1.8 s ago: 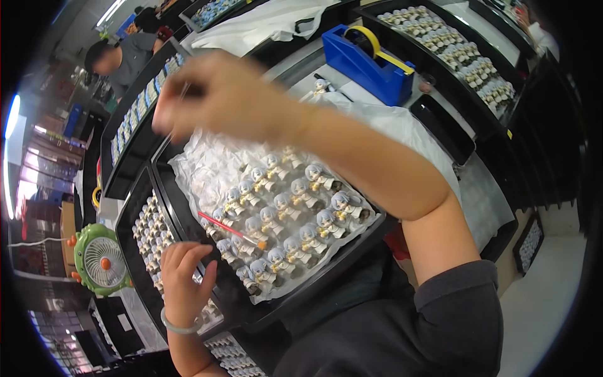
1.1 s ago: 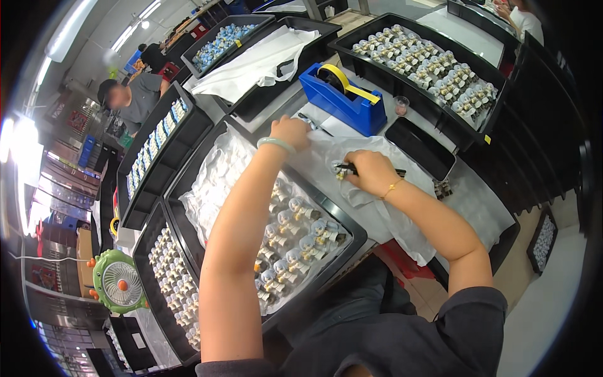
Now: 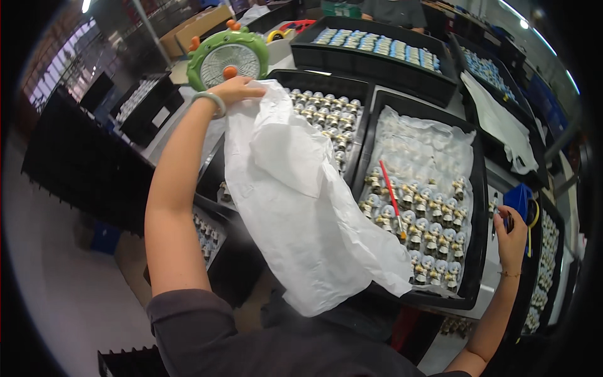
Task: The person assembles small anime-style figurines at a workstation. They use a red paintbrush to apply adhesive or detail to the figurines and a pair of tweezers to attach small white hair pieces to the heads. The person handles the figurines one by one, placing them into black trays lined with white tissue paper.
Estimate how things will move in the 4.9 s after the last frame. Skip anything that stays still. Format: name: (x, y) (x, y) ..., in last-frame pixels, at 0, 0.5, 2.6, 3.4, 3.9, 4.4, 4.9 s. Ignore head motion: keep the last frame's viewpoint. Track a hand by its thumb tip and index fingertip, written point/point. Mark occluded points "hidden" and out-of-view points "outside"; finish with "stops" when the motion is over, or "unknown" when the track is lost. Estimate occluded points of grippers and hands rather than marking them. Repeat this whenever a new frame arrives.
white tissue paper sheet: (301, 203) (277, 181) (293, 158) (313, 159) (284, 158) (295, 164) (301, 153)
metal tweezers: (508, 221) (313, 100) (364, 111) (361, 109) (324, 164) (288, 192) (311, 175)
left hand: (264, 93)/(257, 89) (308, 80)/(299, 58) (278, 101)/(282, 91) (306, 129)/(301, 102) (302, 127)/(298, 101) (308, 126)/(302, 100) (311, 118)/(303, 98)
right hand: (497, 216)/(500, 209) (312, 117)/(324, 89) (353, 113)/(352, 106) (353, 117)/(356, 118) (324, 180)/(320, 177) (257, 210)/(258, 206) (284, 191)/(280, 188)

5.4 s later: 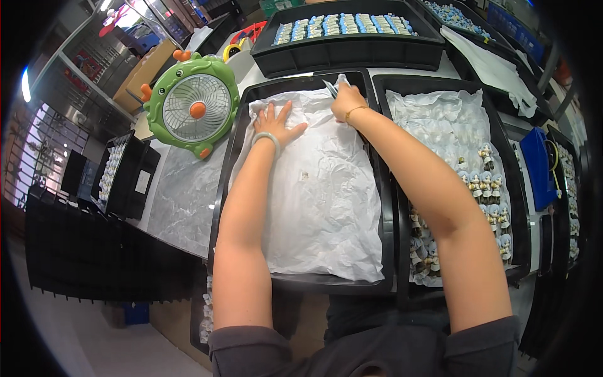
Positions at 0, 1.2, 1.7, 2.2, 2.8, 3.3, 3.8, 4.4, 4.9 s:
white tissue paper sheet: (320, 184) (329, 157) stops
metal tweezers: (332, 90) hidden hidden (324, 170) stops
red paintbrush: (430, 190) (430, 190) (430, 190) (426, 184) (438, 167) (494, 184) (494, 195) stops
blue-haired figurine: (484, 156) (484, 156) (478, 140) (422, 194) (409, 218) (415, 228) (418, 229) (414, 234) (321, 131)
left hand: (303, 127)/(289, 103) (427, 118)/(429, 112) (479, 159)/(473, 130) (409, 238)/(415, 159) (397, 253)/(412, 191) (407, 272)/(417, 200) (410, 268)/(423, 207) (405, 264)/(413, 210) (327, 152)/(308, 121)
right hand: (331, 101)/(339, 87) (400, 274)/(396, 263) (410, 278)/(409, 273) (438, 213)/(441, 207) (447, 193)/(453, 199) (478, 197)/(476, 189) (481, 209)/(478, 198) (479, 210)/(478, 198) (473, 214)/(472, 205)

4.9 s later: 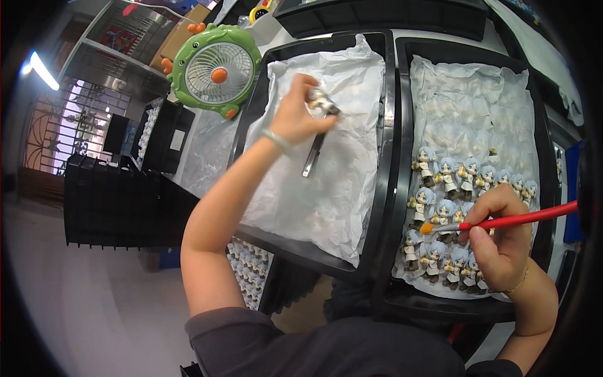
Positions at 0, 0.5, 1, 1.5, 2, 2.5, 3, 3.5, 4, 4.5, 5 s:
red paintbrush: (501, 221) (504, 221) (553, 174) (547, 150) (561, 178) (538, 174) (533, 171) (524, 170) (522, 171) (531, 166) (531, 163)
blue-haired figurine: (320, 101) (280, 67) (280, 70) stops
blue-haired figurine: (424, 166) (424, 166) (424, 166) (429, 167) (433, 210) (430, 225) (421, 221) (416, 231) (415, 231) (281, 67) (294, 70)
left hand: (334, 121)/(316, 87) (280, 81)/(280, 56) (304, 65)/(312, 40) (423, 188)/(414, 151) (405, 239)/(427, 160) (393, 264)/(431, 171) (400, 265)/(426, 174) (402, 247)/(425, 194) (404, 258)/(420, 199) (289, 80)/(274, 56) (282, 83)/(291, 56)
right hand: (472, 232)/(473, 220) (459, 236)/(463, 227) (560, 178)/(551, 156) (525, 146)/(514, 141) (549, 173)/(535, 159) (537, 169)/(525, 160) (532, 168)/(522, 155) (525, 164)/(516, 159) (522, 165)/(512, 158) (518, 169)/(511, 163) (522, 163)/(514, 160)

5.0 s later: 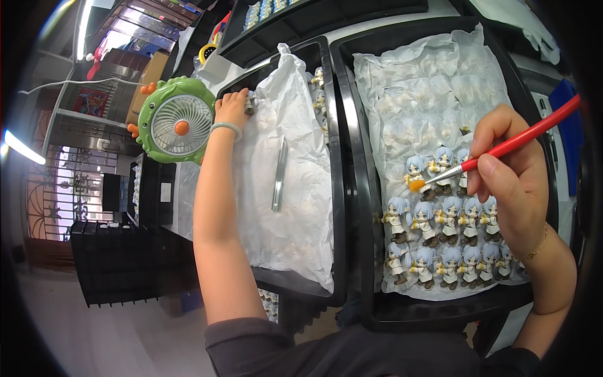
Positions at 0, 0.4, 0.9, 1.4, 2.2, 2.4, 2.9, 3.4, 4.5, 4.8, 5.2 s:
white tissue paper sheet: (283, 174) (283, 174) (283, 174) (283, 174) (283, 174) (283, 174) (283, 174) (260, 186) (274, 186) stops
red paintbrush: (496, 152) (523, 132) (527, 143) (507, 145) (495, 160) (490, 166) (491, 149) (510, 145) (507, 143) (504, 143) (500, 145)
blue-haired figurine: (417, 176) (417, 176) (404, 192) (377, 255) (386, 249) (386, 252) (378, 244) (196, 134) (226, 73) hidden hidden
left hand: (244, 116)/(246, 88) (352, 101)/(357, 71) (376, 172)/(381, 130) (371, 289)/(375, 201) (375, 270)/(389, 210) (376, 275)/(391, 218) (375, 283)/(383, 210) (182, 116)/(199, 119) (213, 64)/(231, 67) (236, 95)/(223, 87) (259, 103)/(250, 88)
right hand: (485, 153)/(478, 147) (516, 138)/(499, 124) (518, 159)/(500, 145) (498, 149)/(483, 139) (488, 168)/(472, 151) (488, 178)/(473, 159) (486, 152)/(472, 143) (488, 156)/(476, 149) (476, 169)/(467, 163) (472, 169)/(463, 163) (471, 166)/(468, 160)

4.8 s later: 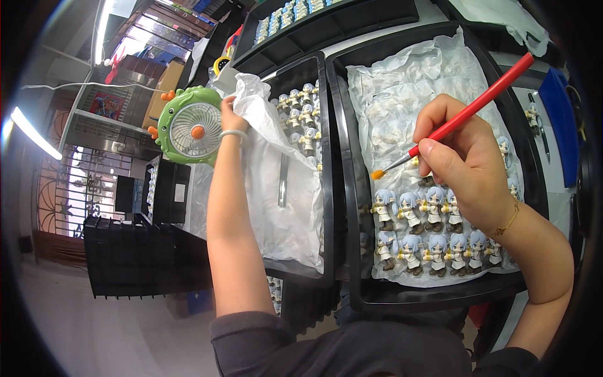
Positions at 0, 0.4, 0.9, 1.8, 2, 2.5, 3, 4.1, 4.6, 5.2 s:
white tissue paper sheet: (278, 179) (276, 182) (278, 176) (286, 177) (293, 173) (293, 173) (293, 173) (299, 178) (277, 171) (277, 171)
red paintbrush: (454, 122) (450, 124) (460, 110) (460, 112) (460, 112) (454, 116) (452, 118) (455, 111) (467, 88) (477, 110)
blue-haired figurine: (426, 173) (426, 173) (426, 173) (426, 173) (426, 173) (426, 173) (426, 173) (426, 173) (426, 173) (341, 169)
left hand: (248, 103)/(237, 96) (269, 112)/(261, 97) (281, 103)/(270, 94) (310, 84)/(306, 82) (279, 92)/(276, 86) (269, 102)/(260, 95) (271, 102)/(263, 97) (310, 87)/(312, 80) (358, 90)/(359, 79) (331, 164)/(345, 128)
right hand: (424, 145)/(420, 144) (426, 144)/(425, 141) (437, 122)/(433, 120) (425, 139)/(428, 138) (424, 142)/(427, 140) (419, 144)/(424, 147) (418, 147)/(423, 147) (422, 144)/(423, 141) (440, 112)/(437, 111) (449, 120)/(439, 118)

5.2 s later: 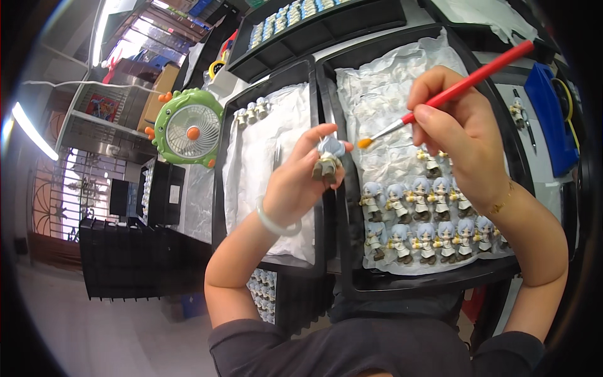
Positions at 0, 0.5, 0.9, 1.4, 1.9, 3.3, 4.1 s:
metal tweezers: (277, 157) (277, 157) (277, 157) (277, 157) (283, 176) (356, 200) (355, 203)
red paintbrush: (447, 95) (419, 113) (423, 112) (369, 165) stops
blue-haired figurine: (328, 159) (316, 206) (318, 210) (377, 255) (380, 248) (301, 211) (306, 213)
left hand: (319, 156)/(333, 124) (331, 241)/(304, 163) (326, 253)/(309, 168) (358, 278)/(396, 231) (362, 273)/(401, 231) (262, 223)/(328, 179) (258, 230)/(322, 193)
right hand: (422, 106)/(414, 106) (416, 118)/(413, 119) (415, 117)/(412, 125) (403, 152)/(407, 143) (284, 162)/(286, 162) (385, 207)/(354, 180) (386, 211)/(354, 183)

